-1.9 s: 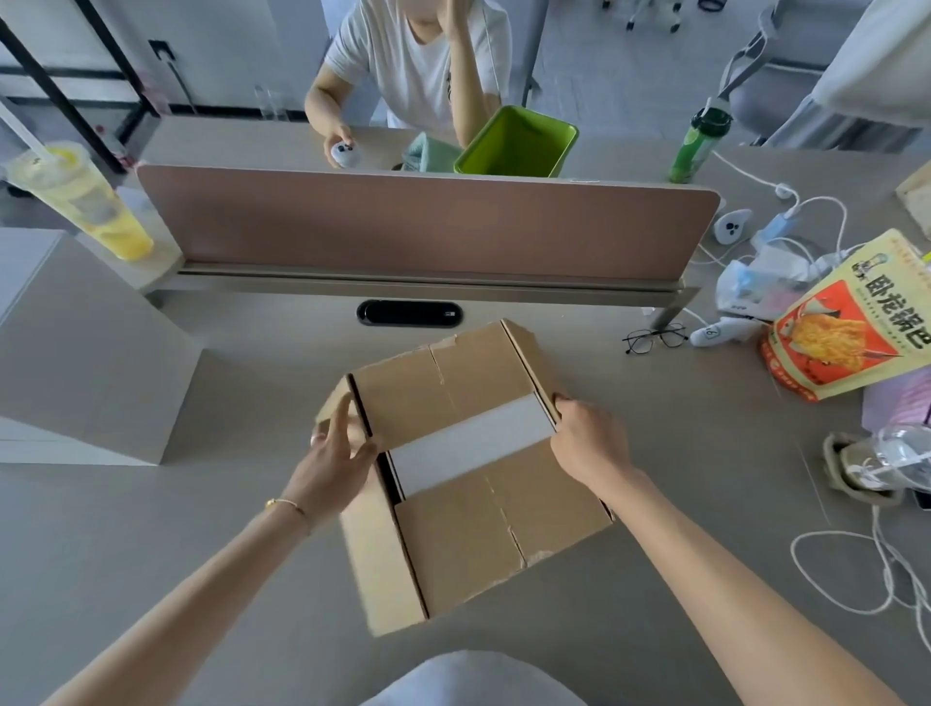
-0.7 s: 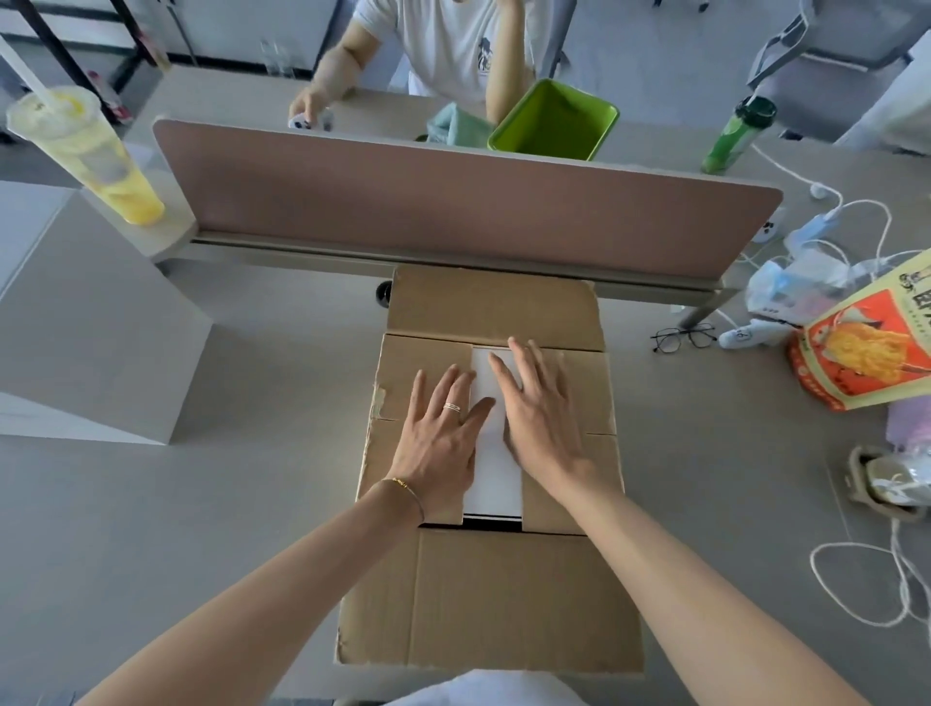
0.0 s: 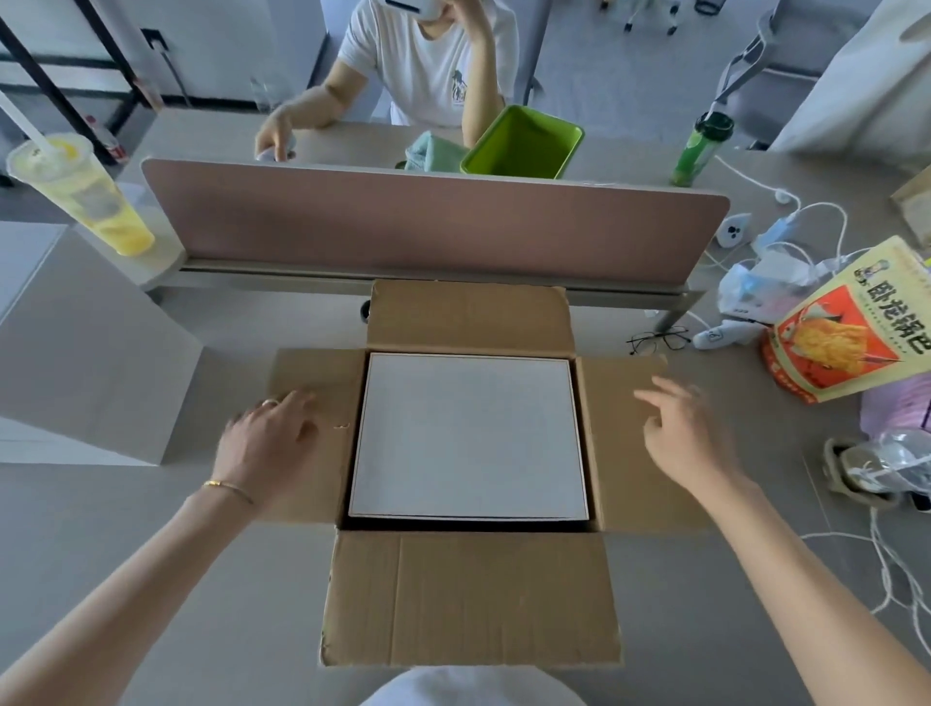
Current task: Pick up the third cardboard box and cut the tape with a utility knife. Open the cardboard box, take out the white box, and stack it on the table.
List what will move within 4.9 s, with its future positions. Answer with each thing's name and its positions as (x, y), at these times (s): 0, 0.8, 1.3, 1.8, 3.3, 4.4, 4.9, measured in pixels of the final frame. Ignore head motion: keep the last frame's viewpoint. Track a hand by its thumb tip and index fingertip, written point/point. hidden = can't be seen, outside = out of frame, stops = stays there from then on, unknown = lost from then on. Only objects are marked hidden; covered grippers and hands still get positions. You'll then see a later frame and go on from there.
brown cardboard box: (470, 459) (460, 414) stops
white box: (468, 437) (468, 437) (474, 436) (473, 436) (483, 421) (494, 400) (280, 473)
left hand: (303, 427)/(319, 406) (370, 433)/(371, 395) (398, 396)/(384, 384) (380, 406)/(372, 398) (364, 391)/(379, 364) (361, 383)/(388, 387) unknown
right hand: (657, 425)/(639, 398) (593, 420)/(603, 398) (551, 428)/(569, 397) (565, 399)/(569, 403) (612, 423)/(598, 419) (624, 387)/(595, 393) unknown

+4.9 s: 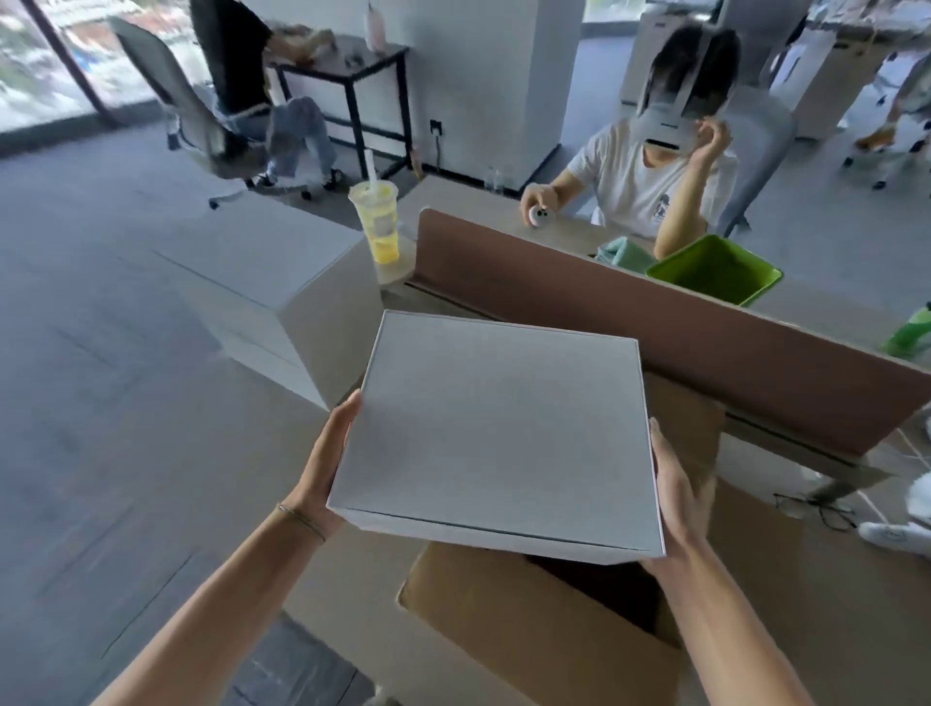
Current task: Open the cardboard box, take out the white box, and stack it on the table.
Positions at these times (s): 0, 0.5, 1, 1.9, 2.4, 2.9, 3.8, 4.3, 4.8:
brown cardboard box: (596, 575) (596, 575) (596, 575) (596, 575) (596, 575) (596, 575) (596, 575) (596, 575) (592, 490)
white box: (457, 440) (285, 406) (220, 244) (269, 212) (288, 221) (304, 229) (342, 282) stops

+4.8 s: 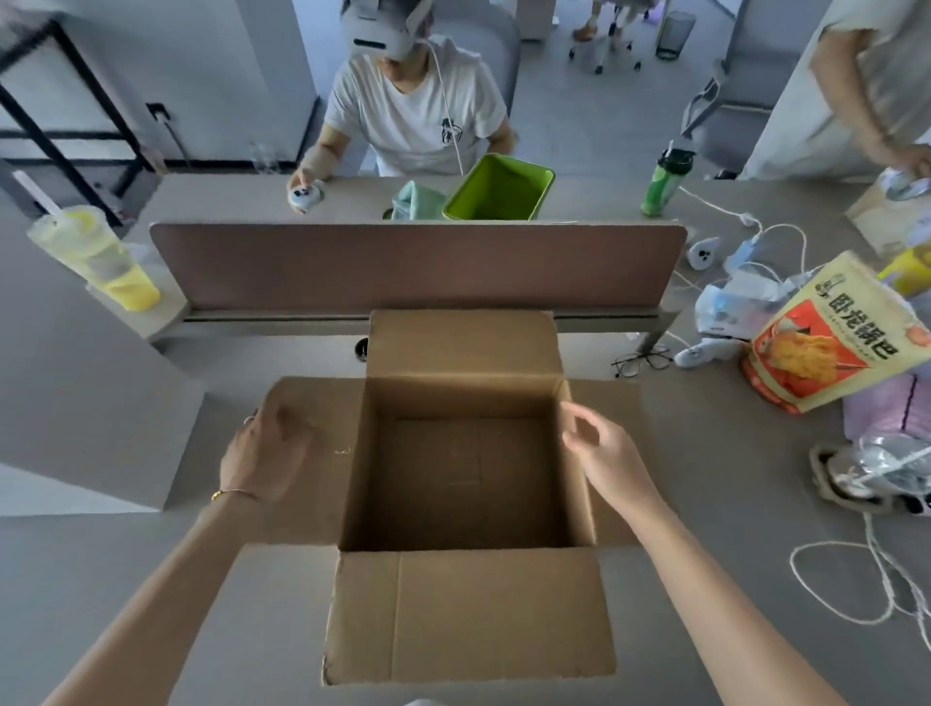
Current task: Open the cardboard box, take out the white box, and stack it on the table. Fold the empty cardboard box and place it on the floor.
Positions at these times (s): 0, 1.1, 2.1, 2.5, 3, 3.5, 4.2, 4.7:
brown cardboard box: (465, 473) (464, 480) (462, 445) (470, 452) (473, 459) (471, 459) (465, 474) (317, 570)
left hand: (308, 423)/(290, 386) (393, 455)/(402, 422) (359, 376)/(365, 363) (349, 334)/(371, 351) (409, 437)/(421, 391) (427, 438)/(418, 390) (390, 474)/(364, 428) (167, 636)/(154, 576)
right hand: (565, 434)/(557, 405) (598, 485)/(546, 466) (555, 468)/(575, 422) (556, 468)/(602, 403) (533, 437)/(533, 401) (520, 445)/(525, 399) (517, 451)/(528, 397) (389, 503)/(370, 461)

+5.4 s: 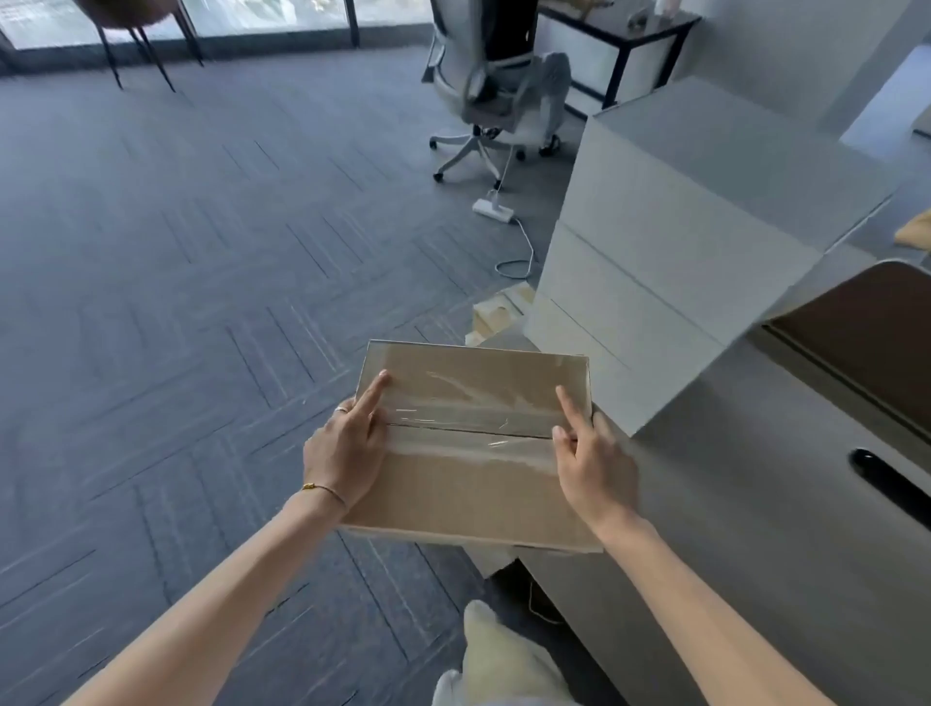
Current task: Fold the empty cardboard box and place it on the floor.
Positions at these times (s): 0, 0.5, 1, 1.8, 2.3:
brown cardboard box: (474, 444) (394, 288) (428, 207) (496, 213) (525, 281)
left hand: (377, 411)/(384, 369) (323, 255)/(331, 228) (386, 178)/(396, 156) (471, 211)/(486, 177) (506, 276)/(520, 248)
right hand: (560, 426)/(563, 386) (464, 284)/(467, 253) (483, 217)/(505, 201) (508, 231)/(541, 224) (532, 302)/(564, 295)

